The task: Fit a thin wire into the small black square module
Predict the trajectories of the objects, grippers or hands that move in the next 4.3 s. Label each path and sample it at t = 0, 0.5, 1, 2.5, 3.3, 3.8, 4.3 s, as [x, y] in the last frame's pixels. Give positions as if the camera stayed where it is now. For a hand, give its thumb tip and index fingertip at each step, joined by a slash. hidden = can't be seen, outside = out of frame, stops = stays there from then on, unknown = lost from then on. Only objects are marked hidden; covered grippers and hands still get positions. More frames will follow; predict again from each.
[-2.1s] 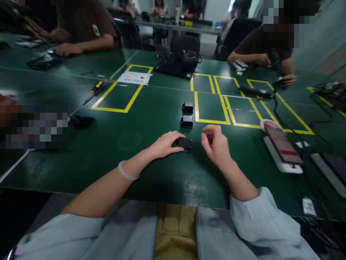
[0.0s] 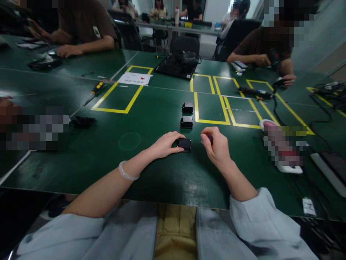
thin wire-like tool with a purple-red handle: [205, 140] [206, 139] [203, 136] [201, 135] stops
right hand: [202, 136]/[202, 135] [201, 135]/[201, 134] [199, 131]/[199, 128] [197, 130]/[195, 129] [199, 131]/[196, 127] stops

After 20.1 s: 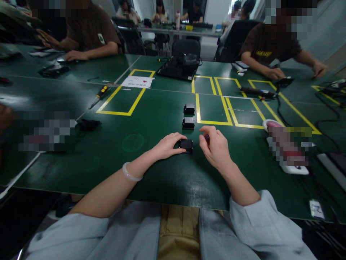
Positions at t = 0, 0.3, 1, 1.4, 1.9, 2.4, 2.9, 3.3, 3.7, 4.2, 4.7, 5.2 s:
right hand: [200, 136]/[199, 132] [200, 136]/[200, 132] [199, 137]/[200, 137] [204, 137]/[200, 134] [200, 137]/[200, 135] [198, 138]/[199, 136] [200, 137]/[201, 138] [201, 137]/[200, 136] [200, 138]/[199, 138] stops

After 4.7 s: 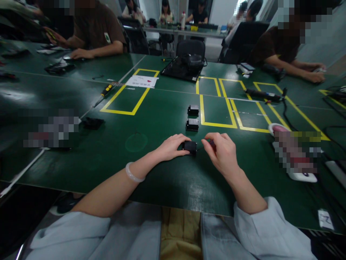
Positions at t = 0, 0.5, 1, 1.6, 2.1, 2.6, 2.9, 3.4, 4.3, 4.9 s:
right hand: [204, 142]/[204, 141] [205, 142]/[205, 142] [205, 142]/[205, 142] [207, 141]/[203, 139] stops

